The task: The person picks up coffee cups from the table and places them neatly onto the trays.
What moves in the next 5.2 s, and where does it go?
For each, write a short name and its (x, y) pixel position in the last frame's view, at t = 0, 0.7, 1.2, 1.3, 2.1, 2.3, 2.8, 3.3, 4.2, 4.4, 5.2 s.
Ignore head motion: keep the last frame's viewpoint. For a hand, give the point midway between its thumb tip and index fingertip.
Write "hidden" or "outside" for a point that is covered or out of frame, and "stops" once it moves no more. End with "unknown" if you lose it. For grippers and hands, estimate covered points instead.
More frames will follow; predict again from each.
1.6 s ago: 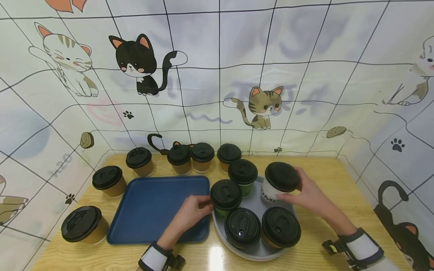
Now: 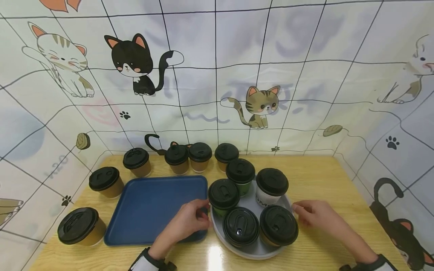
white paper cup with black lid: (271, 187) (274, 185) (291, 178) (294, 177) (315, 166) stops
round gray tray: (254, 215) (256, 214) (277, 207) (280, 206) (304, 197) stops
blue rectangular tray: (160, 209) (160, 209) (160, 209) (160, 209) (160, 209) (160, 209) (160, 209) (160, 209) (160, 209) (162, 209) (193, 211)
left hand: (214, 213) (220, 213) (241, 208) (244, 207) (273, 202) (268, 195) (225, 186) (176, 182) (143, 188) (144, 188) (160, 188)
right hand: (295, 208) (295, 209) (314, 198) (316, 196) unknown

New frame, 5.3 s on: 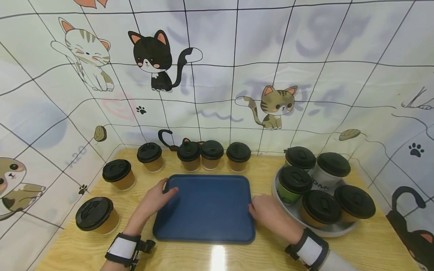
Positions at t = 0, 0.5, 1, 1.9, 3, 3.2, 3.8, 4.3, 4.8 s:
blue rectangular tray: (207, 207) (215, 210) stops
brown paper cup with black lid: (239, 157) (239, 157) (239, 157) (238, 156) (242, 155) (246, 157) (251, 166) (249, 177) (250, 179)
right hand: (257, 209) (267, 213) (254, 190) (244, 152) (247, 153) (250, 156) (256, 164) (255, 174) (256, 177)

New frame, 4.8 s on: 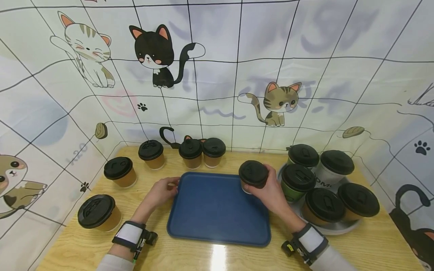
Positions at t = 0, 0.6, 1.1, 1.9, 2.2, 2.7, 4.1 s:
brown paper cup with black lid: (214, 152) (214, 152) (214, 152) (215, 150) (215, 151) (216, 150) (222, 172)
left hand: (180, 185) (181, 181) (209, 168) (216, 156) (220, 151) (220, 149) (229, 170)
right hand: (258, 174) (270, 195) (272, 212) (273, 217) stops

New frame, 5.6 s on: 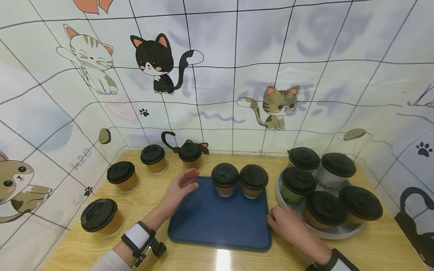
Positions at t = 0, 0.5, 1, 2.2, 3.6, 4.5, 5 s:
blue rectangular tray: (221, 212) (221, 212) (221, 212) (221, 212) (222, 212) (222, 201) (222, 201)
brown paper cup with black lid: (253, 181) (253, 181) (253, 181) (253, 181) (254, 182) (253, 172) (253, 172)
brown paper cup with black lid: (225, 179) (225, 179) (225, 179) (225, 179) (226, 180) (226, 171) (226, 170)
brown paper cup with black lid: (191, 156) (191, 156) (191, 155) (190, 170) (195, 180) (197, 171) (197, 171)
left hand: (199, 176) (183, 162) (192, 158) (197, 168) (181, 199) (182, 190) (159, 176)

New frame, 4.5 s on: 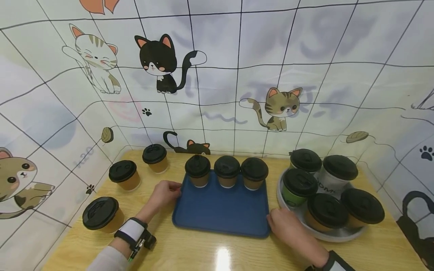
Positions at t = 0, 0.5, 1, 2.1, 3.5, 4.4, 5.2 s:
brown paper cup with black lid: (156, 158) (156, 158) (156, 158) (154, 158) (185, 148) (238, 186) (253, 200)
left hand: (183, 190) (160, 176) (155, 162) (158, 156) (194, 147) (245, 186) (260, 201)

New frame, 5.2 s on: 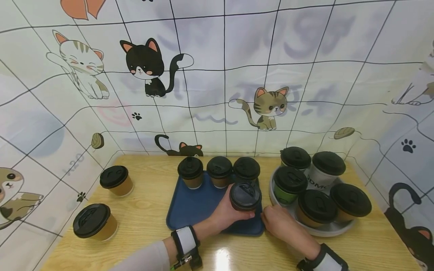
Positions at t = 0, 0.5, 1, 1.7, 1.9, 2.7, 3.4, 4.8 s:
left hand: (251, 200) (252, 202) (248, 201) (217, 203) (200, 196) (135, 188) (121, 185) (120, 171)

